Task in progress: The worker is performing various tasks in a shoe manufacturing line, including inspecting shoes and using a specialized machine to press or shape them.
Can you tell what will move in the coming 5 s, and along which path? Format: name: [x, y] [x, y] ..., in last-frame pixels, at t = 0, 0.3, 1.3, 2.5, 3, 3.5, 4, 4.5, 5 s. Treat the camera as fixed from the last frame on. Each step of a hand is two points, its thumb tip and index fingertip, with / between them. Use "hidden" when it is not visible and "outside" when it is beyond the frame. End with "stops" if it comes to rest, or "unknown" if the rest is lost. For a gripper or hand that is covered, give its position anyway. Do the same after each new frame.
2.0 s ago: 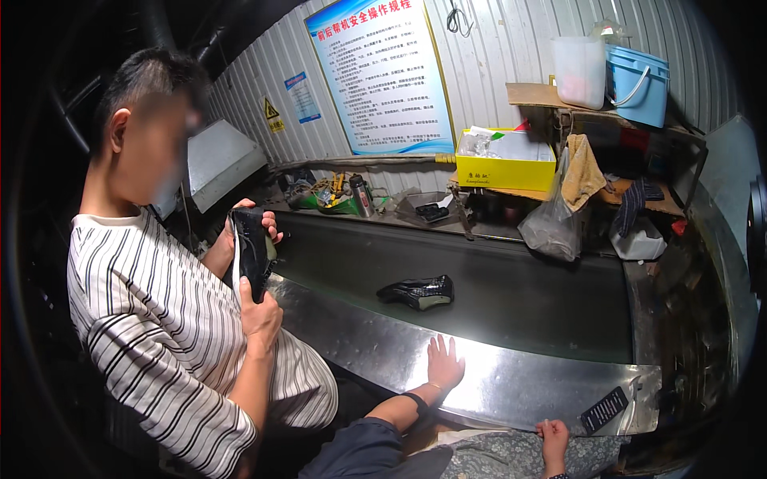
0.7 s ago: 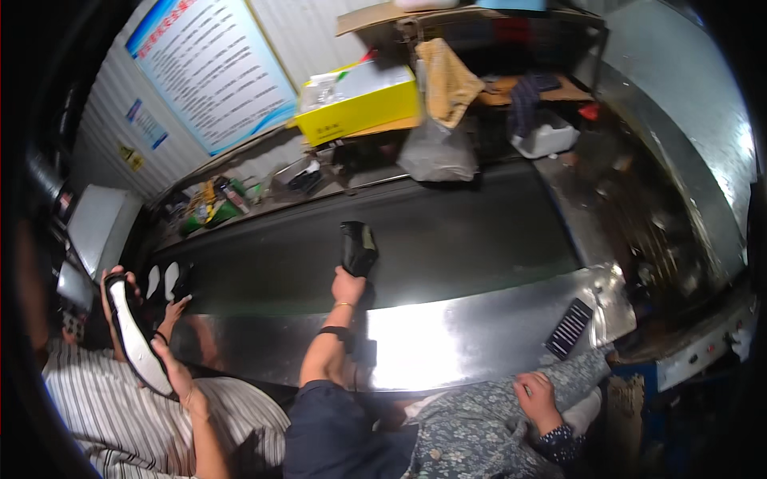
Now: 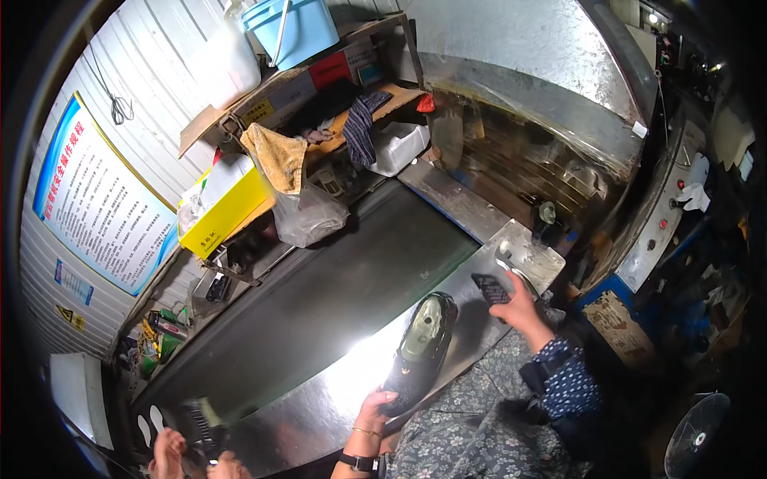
glossy black shoe on a last: [418, 350] [410, 357] [562, 406] [533, 380] [512, 370] [517, 373] [537, 353] hidden hidden
black smartphone: [491, 290] [493, 228] [473, 210] stops
left hand: [392, 396]/[402, 375] [389, 404]/[402, 379] [556, 345]/[568, 353] [524, 342]/[529, 326] [494, 349]/[495, 347] [516, 312]/[517, 320] [511, 310]/[522, 307] [508, 390]/[517, 380] [515, 385]/[523, 377]
right hand: [492, 306]/[506, 271] [491, 246]/[495, 214] [567, 384]/[570, 363] [531, 372]/[542, 352] [515, 364]/[536, 343] [528, 311]/[526, 314] [535, 378]/[547, 346] [739, 282]/[747, 277] [725, 282]/[738, 272]

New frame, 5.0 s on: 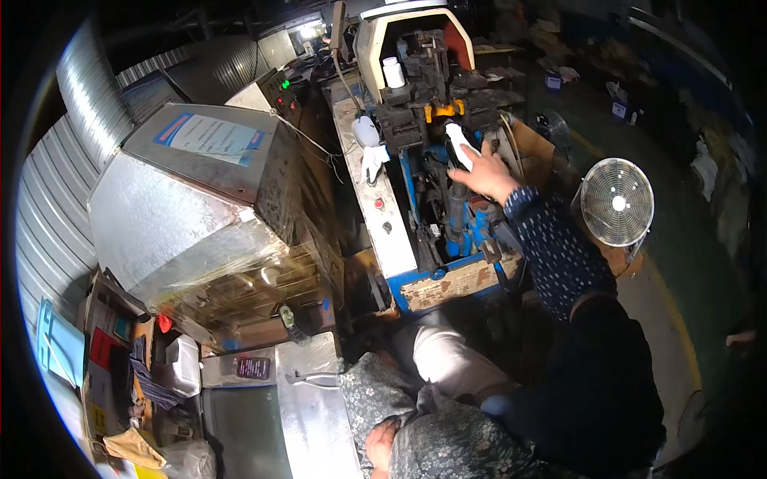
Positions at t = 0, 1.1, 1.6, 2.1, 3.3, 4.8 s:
glossy black shoe on a last: [464, 151] hidden [412, 194] stops
glossy black shoe on a last: hidden outside outside outside [382, 426] [381, 449]
left hand: [400, 435]/[399, 425] outside [308, 453]/[327, 433] [439, 465]/[365, 437] [383, 408]/[350, 397] [363, 413]/[379, 409]
right hand: [458, 173]/[465, 147] [430, 217]/[419, 204] [319, 444]/[307, 425] outside/[393, 446] [395, 421]/[391, 396] [386, 444]/[378, 428]

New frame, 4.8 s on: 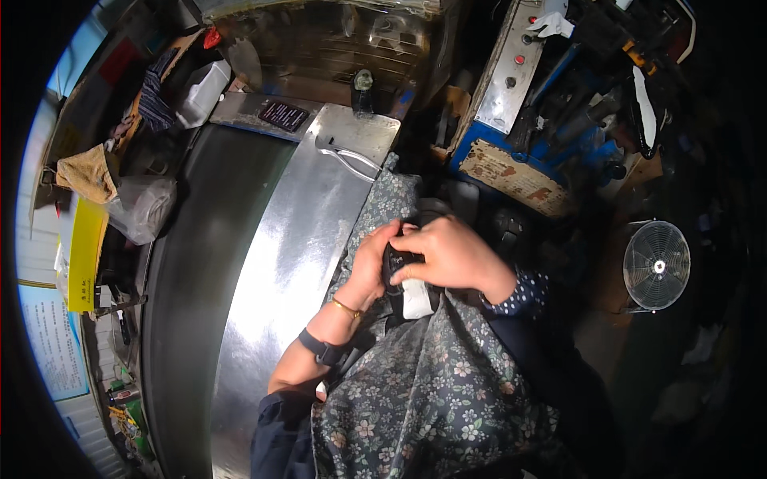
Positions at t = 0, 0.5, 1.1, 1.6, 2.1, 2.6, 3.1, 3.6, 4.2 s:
glossy black shoe on a last: [644, 111] [644, 111] [644, 111] [645, 100] [378, 213] [435, 300] [392, 101] [372, 81] [372, 81]
glossy black shoe on a last: [409, 278] [394, 259] [338, 208] [289, 247] [285, 249] [285, 249] [289, 229] [294, 209] [387, 242]
left hand: [393, 222]/[411, 230] [355, 217]/[374, 215] [351, 261]/[332, 228] [322, 309]/[305, 288] [326, 194]/[361, 184] [427, 282]/[420, 255] [305, 250]/[271, 233] [281, 219]/[286, 211] [331, 181]/[349, 184]
right hand: [400, 275]/[403, 250] [399, 232]/[399, 219] [370, 214]/[372, 182] [638, 115]/[651, 102] [401, 281]/[412, 227] [460, 286]/[440, 266] [387, 123]/[394, 100] [323, 249]/[314, 200] [416, 297]/[401, 263]

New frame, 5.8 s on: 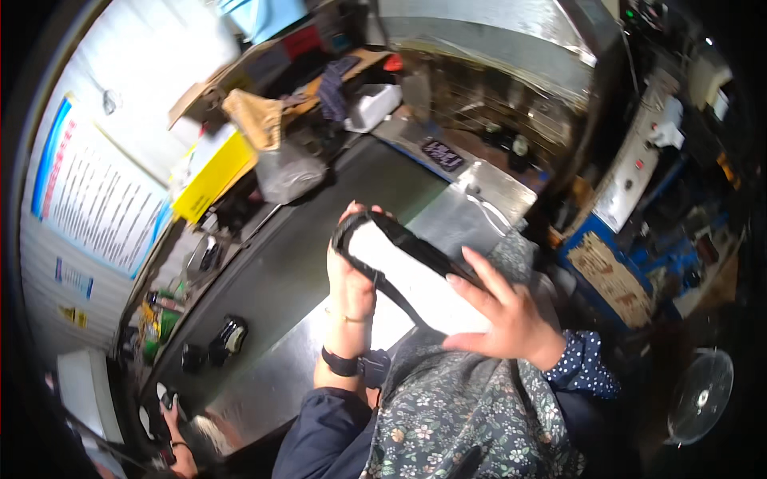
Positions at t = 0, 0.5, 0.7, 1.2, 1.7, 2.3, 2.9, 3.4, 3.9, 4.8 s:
glossy black shoe on a last: [413, 275] [356, 243] [374, 240] [529, 229] [738, 218] [726, 208] [727, 194] hidden hidden [724, 224]
glossy black shoe on a last: [228, 340] [228, 340] [228, 340] [228, 340] [228, 340] [228, 340] [228, 340] [228, 340] [242, 309] [511, 267]
left hand: [352, 213]/[363, 219] [270, 198]/[289, 180] [287, 194]/[305, 177] [402, 201]/[425, 191] [488, 305]/[488, 302] [494, 303]/[493, 299] [484, 298]/[483, 296] [268, 343]/[252, 340] [247, 317]/[242, 322] [456, 283]/[481, 288]
right hand: [445, 353]/[442, 286] [413, 328]/[389, 244] [427, 329]/[408, 243] [542, 313]/[553, 248] [720, 228]/[732, 223] [703, 222]/[721, 210] [712, 203]/[723, 199] unknown

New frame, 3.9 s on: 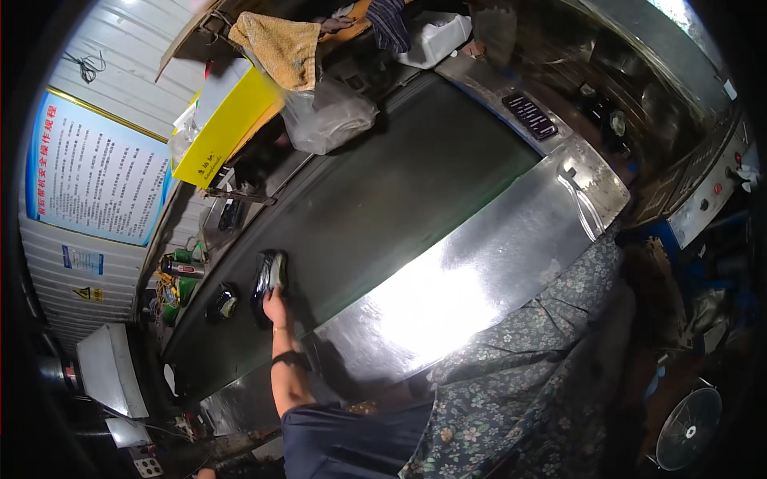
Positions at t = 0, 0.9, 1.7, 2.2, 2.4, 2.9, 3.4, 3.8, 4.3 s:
glossy black shoe on a last: [270, 285] [630, 357] [603, 340] [576, 331] [576, 325] [565, 307] [573, 315] [575, 320] [503, 237]
left hand: [275, 288]/[269, 291] [558, 315]/[574, 315] [607, 305]/[616, 280] [584, 302]/[586, 275] [584, 298]/[587, 270] [568, 279]/[549, 281] [573, 241]/[565, 258] [574, 314]/[565, 278] [495, 286]/[489, 234]
right hand: [639, 348]/[638, 346] [631, 380]/[670, 326] [605, 327]/[607, 322] [586, 309]/[572, 317] [578, 312]/[587, 308] [569, 303]/[584, 289] [613, 261]/[593, 281] [605, 253]/[586, 257] [740, 261]/[743, 257]

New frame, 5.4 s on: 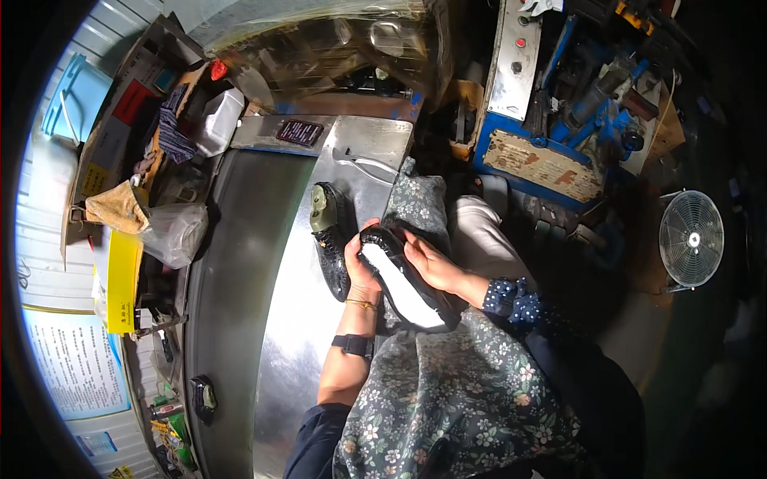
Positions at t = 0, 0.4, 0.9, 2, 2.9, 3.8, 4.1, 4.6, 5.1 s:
glossy black shoe on a last: [405, 279] [398, 275] [433, 268] [482, 256] [430, 294] [472, 290] stops
metal pliers: [367, 168] [367, 168] [367, 168] [367, 168] [358, 165] [498, 306] [487, 304] [483, 312] [475, 293]
left hand: [355, 240]/[376, 223] [345, 234]/[371, 219] [424, 233]/[405, 206] [489, 261]/[483, 207] [412, 325]/[413, 289] [456, 312]/[449, 280] [456, 316]/[450, 282] [467, 300]/[453, 275] [458, 304]/[435, 286]
right hand: [405, 246]/[394, 232] [394, 251]/[395, 224] [440, 256]/[443, 236] [501, 201]/[482, 213] [370, 183]/[372, 158] [514, 325]/[512, 326] [499, 317]/[510, 315] [508, 317]/[508, 311] [485, 314]/[501, 310]

